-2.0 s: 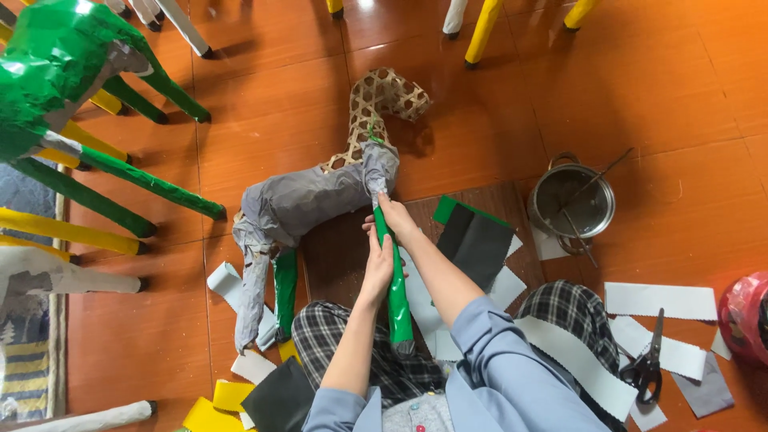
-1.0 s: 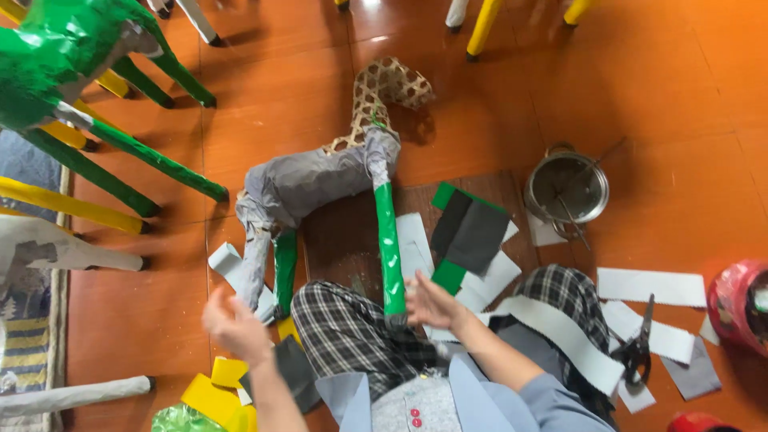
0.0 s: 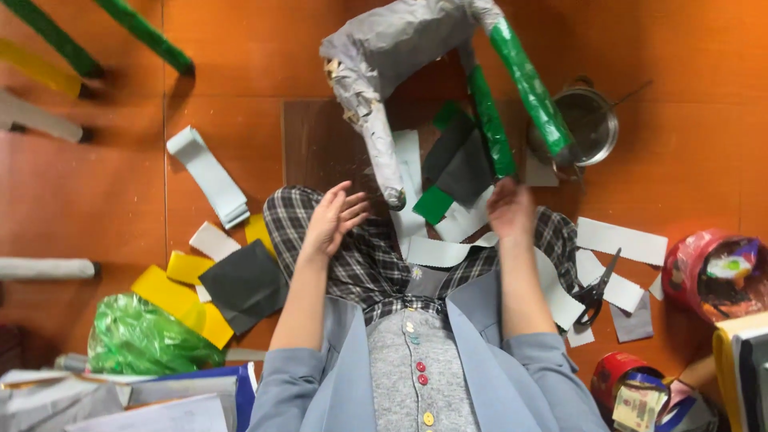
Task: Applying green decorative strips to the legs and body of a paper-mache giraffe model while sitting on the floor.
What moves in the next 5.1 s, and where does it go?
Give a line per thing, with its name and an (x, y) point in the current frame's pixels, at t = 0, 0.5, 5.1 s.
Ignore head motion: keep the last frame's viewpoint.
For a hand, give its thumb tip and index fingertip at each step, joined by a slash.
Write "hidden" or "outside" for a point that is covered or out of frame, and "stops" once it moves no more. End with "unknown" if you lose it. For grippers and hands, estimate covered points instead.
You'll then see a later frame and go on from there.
white printed paper sheet: hidden outside (328, 210)
left hand: (341, 192)/(345, 182) (199, 316)/(201, 320) (186, 283)/(186, 260)
right hand: (528, 184)/(509, 184) (436, 201)/(438, 206) (396, 185)/(396, 187)

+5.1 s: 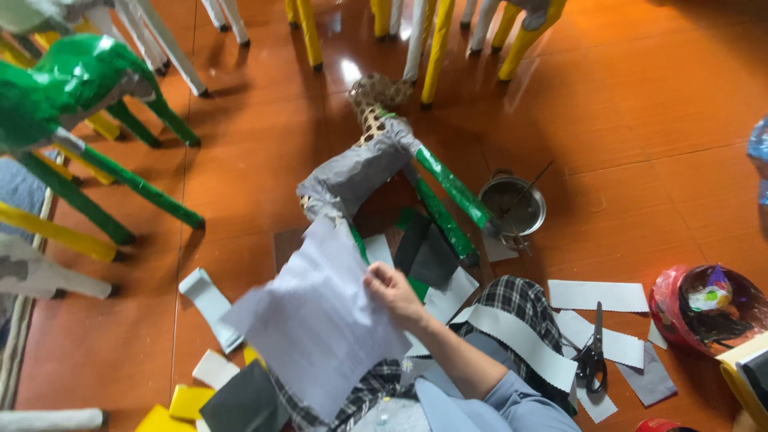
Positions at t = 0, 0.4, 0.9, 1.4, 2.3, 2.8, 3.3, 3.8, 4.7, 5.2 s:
white printed paper sheet: (318, 318) (356, 267) (363, 290) (388, 340) (388, 345) (403, 350) (418, 348) (482, 288) (426, 287) (422, 290)
black paper sheet: (426, 254) (426, 254) (426, 254) (426, 254) (426, 254) (426, 254) (426, 254) (427, 247) (390, 303) (370, 279)
left hand: (188, 413)/(190, 389) (323, 293)/(323, 285) (328, 300)/(329, 294) (323, 326)/(337, 316) (394, 328)/(392, 330) (372, 343)/(373, 342) (381, 323)/(384, 317) (412, 254)/(391, 243) (387, 291)/(389, 284) (382, 280)/(385, 275)
right hand: (363, 279)/(364, 282) (403, 257)/(403, 264) (408, 276)/(411, 270) (418, 292)/(408, 288) (409, 312)/(396, 309) (415, 325)/(423, 329) (443, 319)/(454, 323) (515, 305)/(513, 304) (463, 285)/(461, 289) (456, 293)/(459, 304)

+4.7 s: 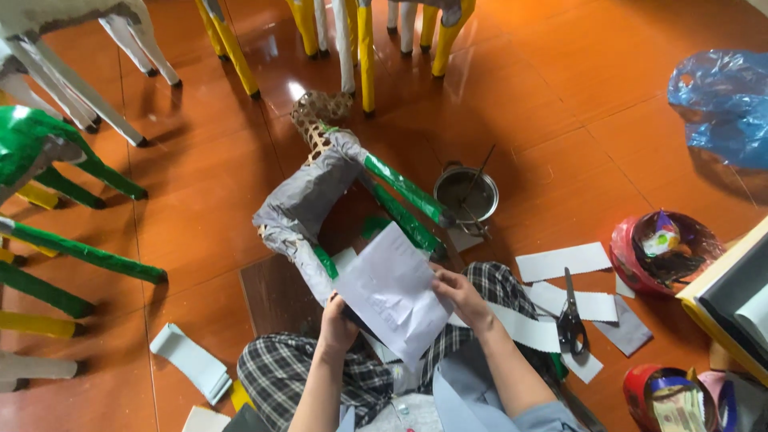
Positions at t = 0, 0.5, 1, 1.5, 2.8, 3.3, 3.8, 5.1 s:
white printed paper sheet: (394, 292) (391, 294) (397, 315) (369, 333) (295, 301) (293, 309) (292, 310) (308, 287)
black paper sheet: (355, 317) (335, 296) (411, 271) (403, 308) (310, 310) (313, 309) (313, 307) (340, 304)
left hand: (358, 304)/(358, 296) (352, 293)/(354, 287) (377, 307)/(372, 304) (351, 329)/(348, 325) (293, 328)/(321, 306) (322, 300)/(328, 297) (318, 296)/(328, 296) (331, 281)/(317, 275)
right hand: (426, 282)/(426, 286) (424, 291)/(428, 301) (429, 309)/(431, 307) (393, 316)/(398, 313) (326, 303)/(327, 297) (318, 295)/(317, 291) (310, 288)/(326, 282) (306, 286)/(311, 256)

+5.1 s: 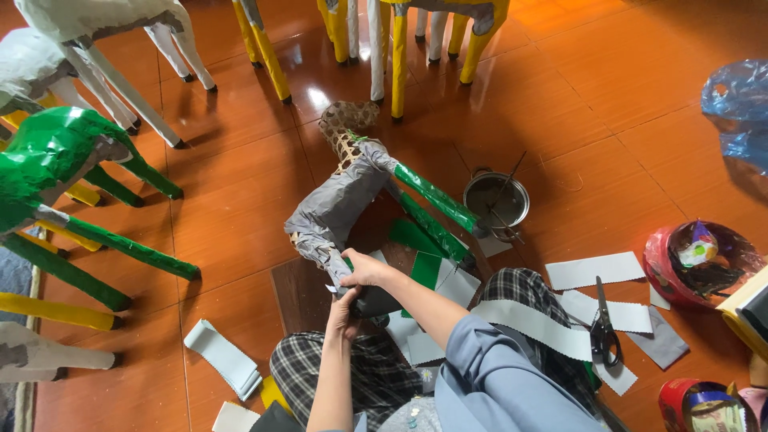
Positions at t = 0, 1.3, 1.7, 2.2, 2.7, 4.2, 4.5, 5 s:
paper-mache giraffe model: (340, 200) (341, 198) (342, 197) (337, 201) (334, 203) (322, 202) stops
white printed paper sheet: (340, 286) (367, 272) (372, 273) (371, 275) (371, 275) (364, 267) (351, 268) (333, 282)
left hand: (363, 280)/(348, 274) (360, 274)/(346, 277) (362, 275)/(349, 277) (360, 276)/(347, 273) (364, 276)/(349, 275) (359, 269)/(346, 273) (340, 270)/(341, 271) (351, 274)/(341, 274)
right hand: (339, 285)/(342, 256) (379, 268)/(374, 286) (392, 287)/(392, 287) (413, 299)/(411, 290) (371, 283)/(364, 286) (349, 271)/(368, 254) (336, 277)/(348, 258) (328, 260)/(333, 250)

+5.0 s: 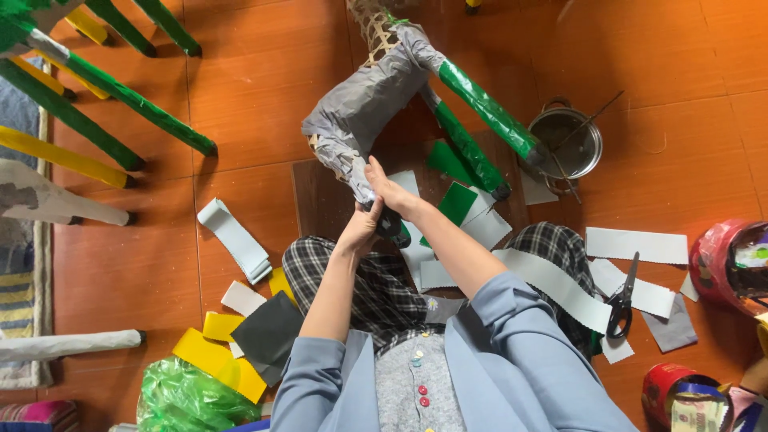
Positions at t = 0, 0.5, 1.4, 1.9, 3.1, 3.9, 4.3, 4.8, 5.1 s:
white printed paper sheet: (364, 192) (364, 192) (364, 192) (359, 193) hidden hidden (350, 206) stops
black paper sheet: (386, 221) (384, 222) (383, 216) (377, 223) (363, 220) (357, 233) (357, 240) (361, 240) (365, 240)
green strip with white backing: (486, 226) (486, 226) (486, 226) (486, 226) (450, 244) (537, 189) (556, 141) (532, 175) (549, 194)
left hand: (387, 189)/(373, 185) (387, 189)/(367, 182) (387, 199)/(366, 189) (384, 203)/(363, 192) (370, 201)/(363, 200) (362, 214)/(355, 211) (365, 223)/(353, 208) (368, 222)/(357, 210) (374, 225)/(361, 212)
right hand: (364, 168)/(369, 156) (336, 181)/(351, 141) (375, 218)/(384, 180) (387, 236)/(371, 190) (453, 248)/(457, 248) (556, 178)/(549, 165) (563, 132)/(562, 129) (521, 142)/(522, 151) (557, 154)/(550, 141)

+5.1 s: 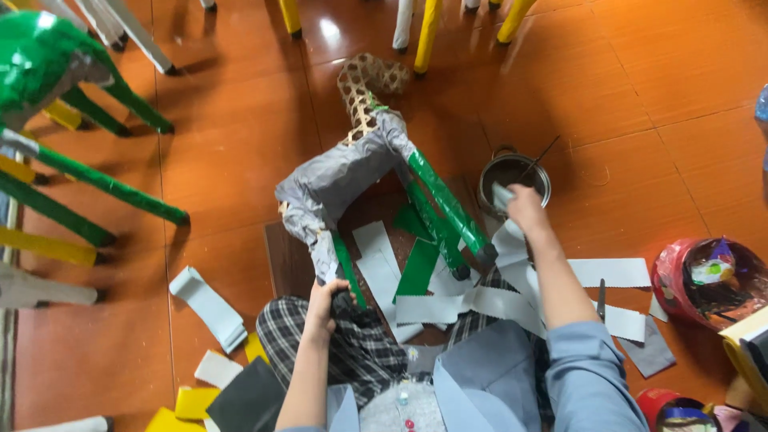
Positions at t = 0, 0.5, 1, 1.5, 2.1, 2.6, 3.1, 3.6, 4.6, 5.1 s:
green strip with white backing: (510, 240) (441, 328) (422, 307) (417, 301) (394, 288) (393, 280) (395, 284) (406, 283) (400, 282) (417, 306)
left hand: (349, 284)/(337, 273) (349, 274)/(339, 276) (330, 273)/(337, 274) (295, 276)/(320, 278) (326, 289)/(325, 289) (320, 294)/(323, 295) (326, 299)/(312, 287) (356, 283)/(335, 275) (327, 280)/(348, 294) (318, 282)/(355, 279)
right hand: (513, 201)/(505, 189) (363, 287)/(344, 272) (339, 306)/(321, 294) (336, 305)/(319, 292) (375, 307)/(369, 324) (365, 284)/(381, 301) (365, 287)/(375, 299) (368, 284)/(374, 291) (325, 285)/(343, 256) (323, 290)/(349, 259)

